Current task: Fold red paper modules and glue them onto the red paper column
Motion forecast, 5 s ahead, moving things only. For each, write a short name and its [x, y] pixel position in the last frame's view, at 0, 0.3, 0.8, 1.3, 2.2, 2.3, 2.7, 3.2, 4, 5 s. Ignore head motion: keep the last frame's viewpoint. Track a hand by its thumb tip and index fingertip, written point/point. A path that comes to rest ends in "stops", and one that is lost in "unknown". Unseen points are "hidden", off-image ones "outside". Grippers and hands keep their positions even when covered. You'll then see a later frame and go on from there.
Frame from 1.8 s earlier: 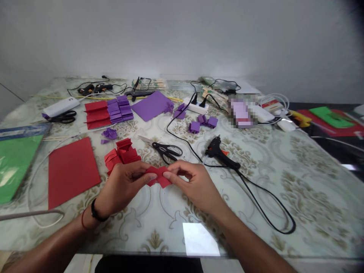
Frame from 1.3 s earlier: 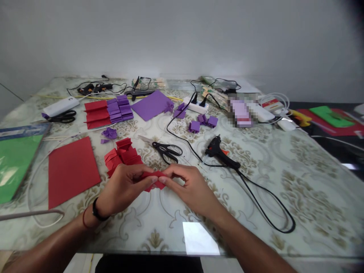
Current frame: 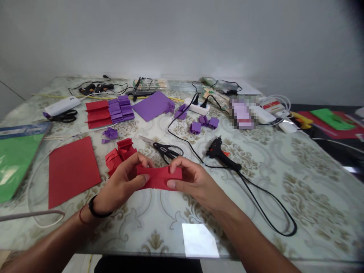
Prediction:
folded red paper module: [159, 178] [161, 175] [164, 180] [160, 177] [157, 173] [157, 173] [156, 176] [157, 180] [155, 183] [167, 183]
left hand: [151, 175]/[146, 171] [152, 166]/[150, 167] [158, 179]/[160, 175] [154, 174]/[155, 178] [152, 173]/[153, 172] [154, 173]/[152, 173] [155, 174]/[153, 173] [150, 172]/[155, 165] [145, 175]/[147, 172] [152, 177]/[156, 176]
right hand: [166, 182]/[173, 175] [165, 179]/[163, 164] [167, 178]/[161, 172] [161, 179]/[163, 172] [161, 180]/[161, 180] [160, 180]/[161, 180] [165, 177]/[172, 158] [173, 175]/[167, 171] [165, 182]/[169, 167] [176, 174]/[170, 171]

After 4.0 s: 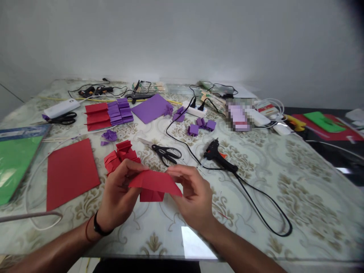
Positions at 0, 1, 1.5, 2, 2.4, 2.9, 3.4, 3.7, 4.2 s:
folded red paper module: [154, 184] [165, 184] [158, 183] [157, 182] [157, 183] [158, 183] [158, 181] [158, 187] [157, 194]
left hand: [144, 177]/[146, 173] [151, 179]/[154, 177] [154, 174]/[151, 173] [153, 171]/[154, 173] [153, 173]/[153, 177] [153, 171]/[154, 176] [155, 176]/[153, 178] [158, 179]/[155, 182] [158, 177]/[149, 195]
right hand: [164, 184]/[167, 169] [174, 176]/[168, 173] [168, 172]/[164, 172] [165, 171]/[163, 175] [164, 172]/[163, 175] [167, 170]/[165, 175] [163, 172]/[165, 178] [162, 174]/[161, 177] [161, 177]/[159, 181]

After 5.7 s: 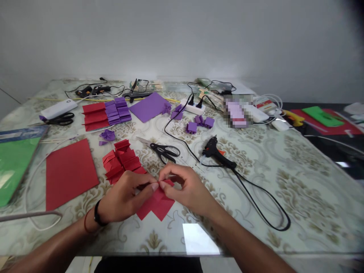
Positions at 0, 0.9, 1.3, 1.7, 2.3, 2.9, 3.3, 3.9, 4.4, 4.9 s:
folded red paper module: [157, 200] [157, 190] [155, 192] [156, 189] [158, 185] [157, 188] [157, 191] [157, 196] [147, 163] [157, 166]
left hand: [158, 184]/[154, 199] [154, 175]/[155, 175] [152, 174]/[152, 180] [152, 173]/[155, 178] [155, 177]/[160, 176] [154, 176]/[157, 179] [154, 177]/[155, 185] [156, 181]/[156, 186] [140, 161]/[142, 160] [147, 170]/[150, 166]
right hand: [161, 184]/[160, 185] [159, 177]/[159, 174] [165, 181]/[154, 184] [162, 184]/[153, 182] [159, 178]/[158, 174] [160, 176]/[160, 183] [160, 177]/[159, 185] [159, 182]/[159, 187] [166, 177]/[156, 173] [159, 182]/[151, 182]

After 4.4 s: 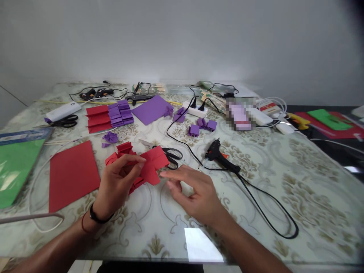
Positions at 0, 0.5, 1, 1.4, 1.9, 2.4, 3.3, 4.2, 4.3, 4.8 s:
folded red paper module: [150, 166] [161, 169] [163, 169] [158, 172] [154, 168] [153, 172] [152, 173] [162, 185] [163, 183] [159, 174]
left hand: [143, 164]/[145, 163] [150, 173]/[153, 169] [155, 178]/[157, 177] [157, 182]/[158, 170] [159, 178]/[162, 178] [161, 180]/[161, 189] [164, 182]/[162, 194] [167, 199]/[160, 211] [167, 197]/[162, 207] [162, 180]/[158, 186]
right hand: [170, 180]/[160, 177] [162, 186]/[154, 185] [159, 182]/[160, 186] [161, 182]/[162, 174] [160, 182]/[165, 184] [158, 182]/[167, 196] [160, 179]/[170, 196] [165, 173]/[174, 184] [166, 172]/[171, 178] [167, 174]/[168, 155]

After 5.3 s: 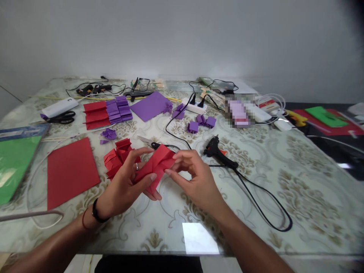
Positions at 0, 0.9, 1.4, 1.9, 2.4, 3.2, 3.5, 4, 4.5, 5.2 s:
folded red paper module: [157, 168] [158, 168] [159, 169] [162, 172] [161, 174] [161, 179] [155, 181] [157, 180] [160, 183] [158, 178]
left hand: [157, 175]/[153, 154] [157, 175]/[157, 169] [157, 173]/[157, 176] [152, 175]/[156, 175] [149, 176]/[151, 182] [158, 179]/[154, 189] [150, 176]/[157, 170] [145, 175]/[148, 171] [145, 182]/[148, 181] [151, 171]/[148, 170]
right hand: [167, 169]/[171, 159] [166, 174]/[165, 178] [164, 176]/[167, 155] [168, 172]/[163, 170] [167, 174]/[159, 161] [166, 174]/[159, 171] [163, 177]/[156, 173] [166, 173]/[166, 164] [168, 175]/[166, 170] [166, 169]/[163, 166]

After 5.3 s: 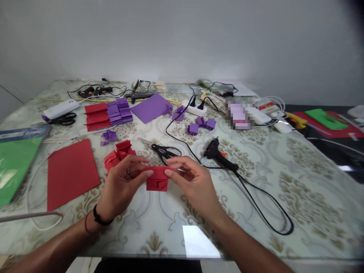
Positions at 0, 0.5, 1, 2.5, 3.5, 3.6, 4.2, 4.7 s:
folded red paper module: [158, 178] [159, 183] [159, 183] [157, 193] [157, 192] [157, 190] [159, 187] [160, 189]
left hand: [151, 172]/[149, 165] [153, 174]/[158, 173] [159, 181]/[157, 181] [152, 177]/[157, 177] [156, 176]/[156, 177] [157, 177]/[156, 178] [157, 177]/[157, 179] [159, 180]/[159, 184]
right hand: [165, 170]/[164, 162] [163, 171]/[160, 172] [161, 175]/[159, 175] [162, 180]/[158, 179] [165, 186]/[155, 189] [164, 184]/[154, 186] [162, 177]/[162, 182] [162, 176]/[161, 182]

